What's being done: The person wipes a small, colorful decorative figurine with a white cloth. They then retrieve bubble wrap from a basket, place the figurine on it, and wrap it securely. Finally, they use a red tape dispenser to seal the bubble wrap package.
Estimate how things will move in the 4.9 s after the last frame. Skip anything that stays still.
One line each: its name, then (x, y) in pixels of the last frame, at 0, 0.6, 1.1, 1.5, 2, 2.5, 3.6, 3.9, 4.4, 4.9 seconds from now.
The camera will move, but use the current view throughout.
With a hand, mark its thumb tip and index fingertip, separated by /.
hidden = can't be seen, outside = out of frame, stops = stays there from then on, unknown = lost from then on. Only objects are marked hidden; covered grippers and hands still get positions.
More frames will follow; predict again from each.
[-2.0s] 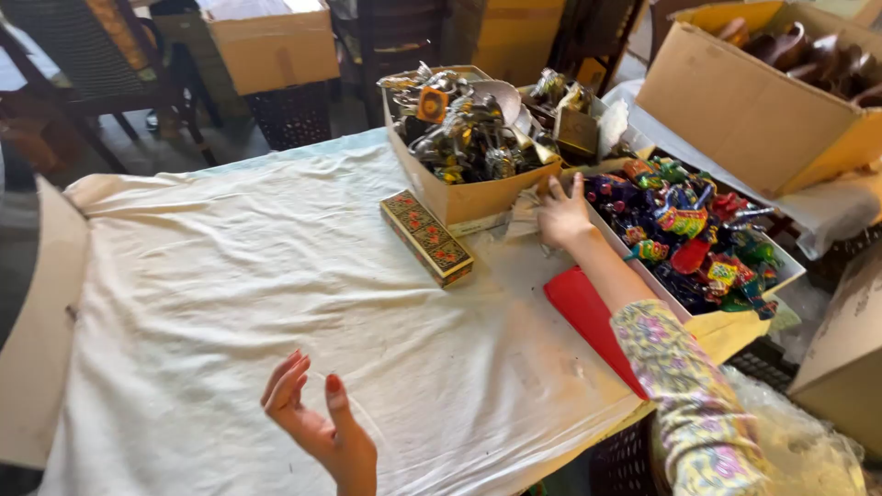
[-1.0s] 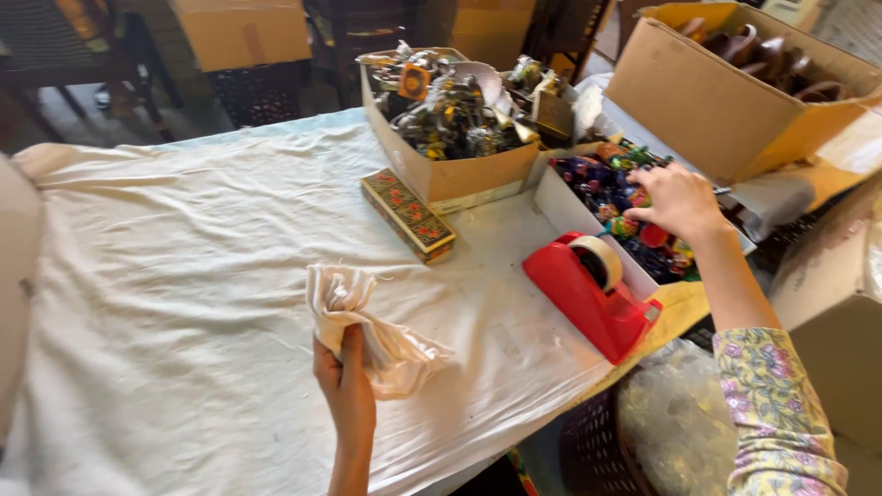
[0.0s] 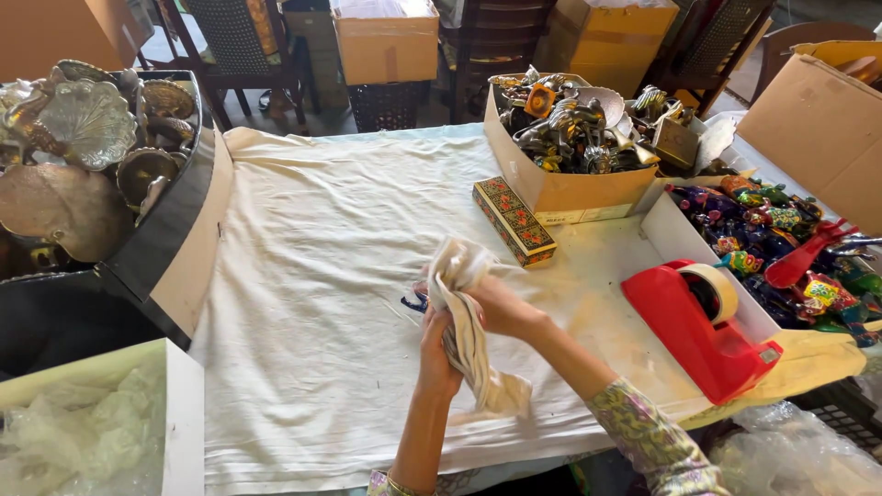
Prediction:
white cloth: (466, 320) (436, 269) (480, 235) (428, 207) (515, 224) (497, 258) (455, 275) (465, 296) (491, 266) (482, 271)
colorful blue painted animal figurine: (418, 298) (422, 292) (427, 285) (427, 285) (427, 285) (432, 284) (437, 287) (437, 282) (448, 280) (465, 280)
left hand: (445, 305)/(463, 306) (434, 228)/(369, 179) (476, 255)/(470, 195) (427, 211)/(419, 185) (478, 278)/(482, 252) (447, 294)/(429, 279) (458, 305)/(428, 263) (450, 306)/(432, 275) (457, 305)/(441, 276) (480, 323)/(459, 264)
right hand: (452, 309)/(433, 295) (455, 273)/(447, 251) (476, 229)/(473, 214) (442, 240)/(447, 193) (552, 214)/(534, 206) (510, 257)/(519, 230) (464, 290)/(461, 278) (467, 302)/(446, 266) (487, 262)/(473, 257) (485, 265)/(463, 262)

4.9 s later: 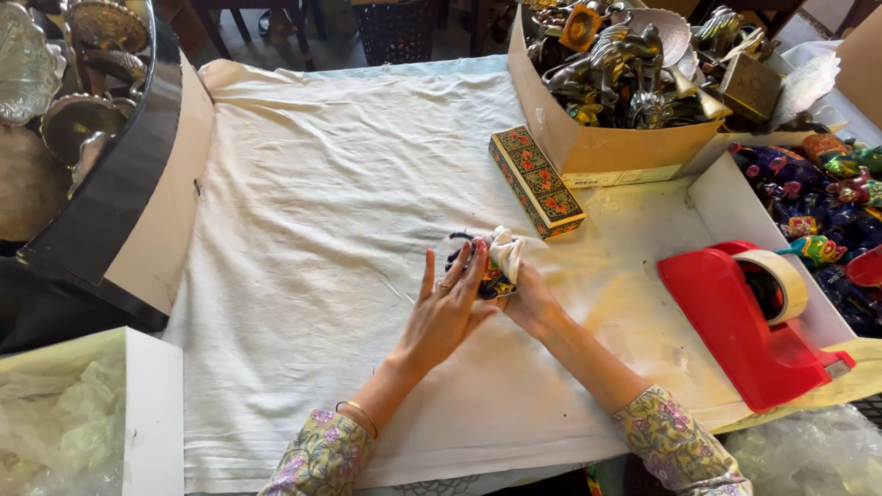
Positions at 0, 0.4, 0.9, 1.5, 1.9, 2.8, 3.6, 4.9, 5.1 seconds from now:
white cloth: (504, 252) (486, 262) (494, 283) (478, 287) (527, 249) (515, 260) (490, 267) (502, 259) (493, 266)
colorful blue painted animal figurine: (485, 271) (470, 298) (475, 330) (474, 305) (486, 286) (474, 278) (459, 273) (466, 275) (474, 283)
left hand: (501, 316)/(478, 250) (486, 320)/(460, 248) (416, 275)/(406, 245) (421, 267)/(405, 251) (471, 284)/(474, 279) (455, 281)/(449, 265) (469, 284)/(443, 237) (457, 280)/(416, 254) (466, 286)/(420, 244)
right hand: (509, 246)/(482, 240) (482, 263)/(468, 256) (492, 277)/(474, 266) (484, 303)/(470, 274) (511, 248)/(505, 248) (506, 249)/(489, 228) (497, 257)/(489, 226) (506, 247)/(475, 234) (478, 271)/(478, 240)

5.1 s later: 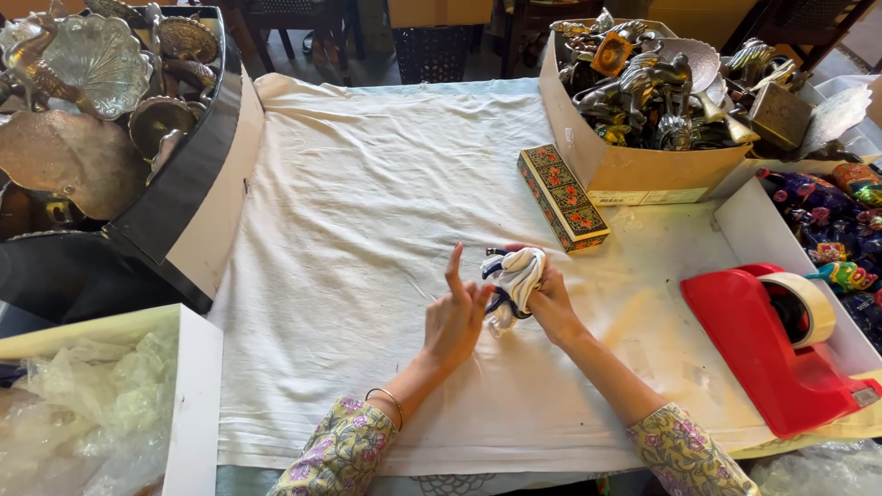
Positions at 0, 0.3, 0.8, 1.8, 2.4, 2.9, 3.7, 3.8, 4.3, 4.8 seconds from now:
white cloth: (520, 276) (515, 281) (567, 257) (543, 254) (535, 255) (534, 260) (552, 267) (535, 276) (534, 267) (531, 281)
colorful blue painted animal figurine: (502, 289) (496, 297) (509, 288) (507, 259) (500, 262) (498, 267) (484, 282) (462, 270) (506, 296) (493, 283)
left hand: (493, 292)/(453, 249) (481, 277)/(479, 261) (483, 285)/(482, 296) unknown
right hand: (506, 279)/(507, 250) (518, 283)/(504, 263) (564, 246)/(554, 233) (535, 253)/(526, 247) (530, 256)/(518, 254) (528, 259)/(516, 256) (545, 257)/(531, 254) (548, 251)/(515, 250) (526, 268)/(509, 257) (535, 263)/(513, 257)

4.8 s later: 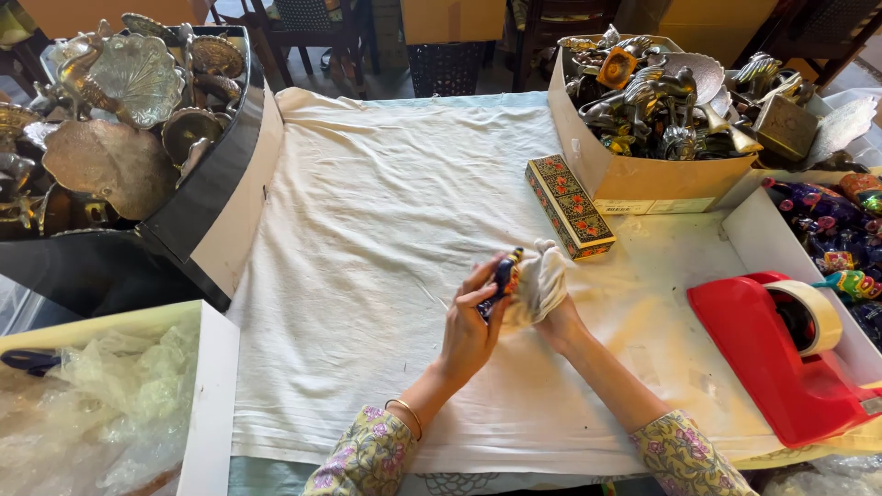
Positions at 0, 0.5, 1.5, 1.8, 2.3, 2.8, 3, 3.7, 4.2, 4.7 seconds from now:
white cloth: (540, 282) (532, 276) (616, 237) (833, 174) (787, 54) (774, 64) (801, 57) (489, 270) (533, 268) (538, 268)
colorful blue painted animal figurine: (502, 282) (504, 295) (473, 272) (475, 276) (491, 283) (490, 294) (491, 290) (473, 268) (495, 278) (510, 256)
floral painted rectangular box: (569, 207) (569, 207) (585, 203) (787, 97) (774, 27) (738, 55) (766, 69) stops
left hand: (516, 300)/(501, 281) (521, 305)/(484, 257) (486, 275)/(475, 262) (488, 278)/(478, 265) (507, 290)/(485, 266) (505, 304)/(488, 273) (507, 297)/(490, 267) (461, 267)/(459, 253) (485, 280)/(469, 259) (520, 301)/(489, 248)
right hand: (544, 265)/(522, 260) (524, 274)/(514, 255) (607, 266)/(622, 212) (796, 223)/(850, 150) (773, 64)/(820, 26) (768, 66)/(798, 65) (791, 56)/(813, 64) (506, 279)/(502, 235) (527, 263)/(520, 253) (533, 257)/(514, 243)

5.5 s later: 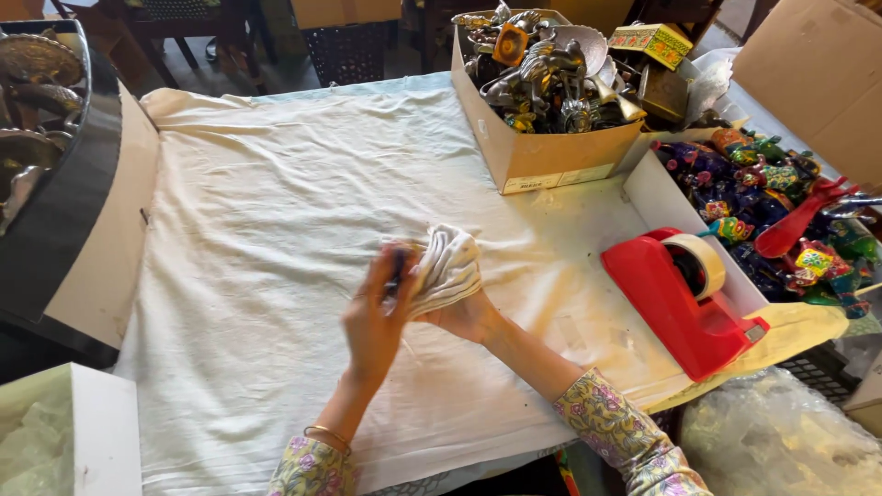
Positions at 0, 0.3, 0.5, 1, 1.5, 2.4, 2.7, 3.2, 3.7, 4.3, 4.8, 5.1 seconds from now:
white cloth: (446, 267) (466, 261) (456, 257) (456, 264) (443, 260) (440, 275) (478, 254) (447, 266) (487, 245) (473, 252) (458, 271) (472, 260)
colorful blue painted animal figurine: (397, 273) (440, 262) (422, 273) (417, 272) (424, 285) (445, 312) (458, 307) (450, 317) (424, 282) (437, 289) (421, 287) (444, 286)
left hand: (408, 278)/(381, 249) (451, 308)/(430, 263) (406, 274)/(370, 238) (425, 288)/(405, 255) (452, 302)/(385, 245) (451, 311)/(407, 254) (471, 322)/(439, 264) (461, 319)/(412, 258) (437, 295)/(434, 273) (417, 287)/(416, 273) (399, 277)/(401, 271) (427, 288)/(423, 273)
right hand: (455, 248)/(420, 257) (467, 242)/(433, 243) (457, 253)/(440, 245) (460, 250)/(440, 241) (450, 258)/(421, 257) (449, 279)/(438, 254) (460, 254)/(456, 251) (442, 273)/(435, 255) (468, 250)/(473, 241) (458, 261)/(464, 243) (443, 278)/(443, 264) (475, 248)/(463, 245)

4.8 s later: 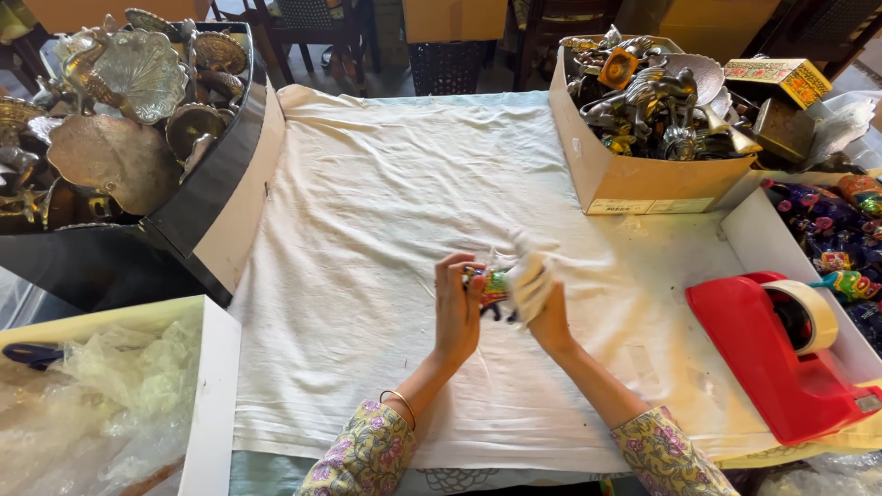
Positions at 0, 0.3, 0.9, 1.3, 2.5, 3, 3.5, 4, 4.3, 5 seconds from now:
white cloth: (529, 280) (544, 271) (532, 272) (537, 262) (538, 271) (547, 265) (532, 272) (550, 280) (551, 272) (732, 254)
colorful blue painted animal figurine: (493, 288) (516, 291) (492, 278) (487, 273) (504, 275) (497, 271) (508, 289) (526, 305) (526, 296) (486, 286)
left hand: (477, 274)/(479, 268) (502, 288)/(499, 274) (505, 284)/(486, 249) (498, 284)/(477, 246) (515, 293)/(500, 247) (511, 293)/(475, 245) (518, 310)/(484, 249) (530, 330)/(523, 272) (524, 324)/(521, 271) (501, 304)/(456, 249)
right hand: (514, 284)/(515, 271) (549, 259)/(536, 255) (531, 267)/(522, 264) (552, 251)/(523, 243) (541, 263)/(519, 253) (532, 269)/(530, 263) (529, 264)/(518, 253) (553, 260)/(530, 260) (564, 250)/(559, 248) (652, 238)/(667, 211)

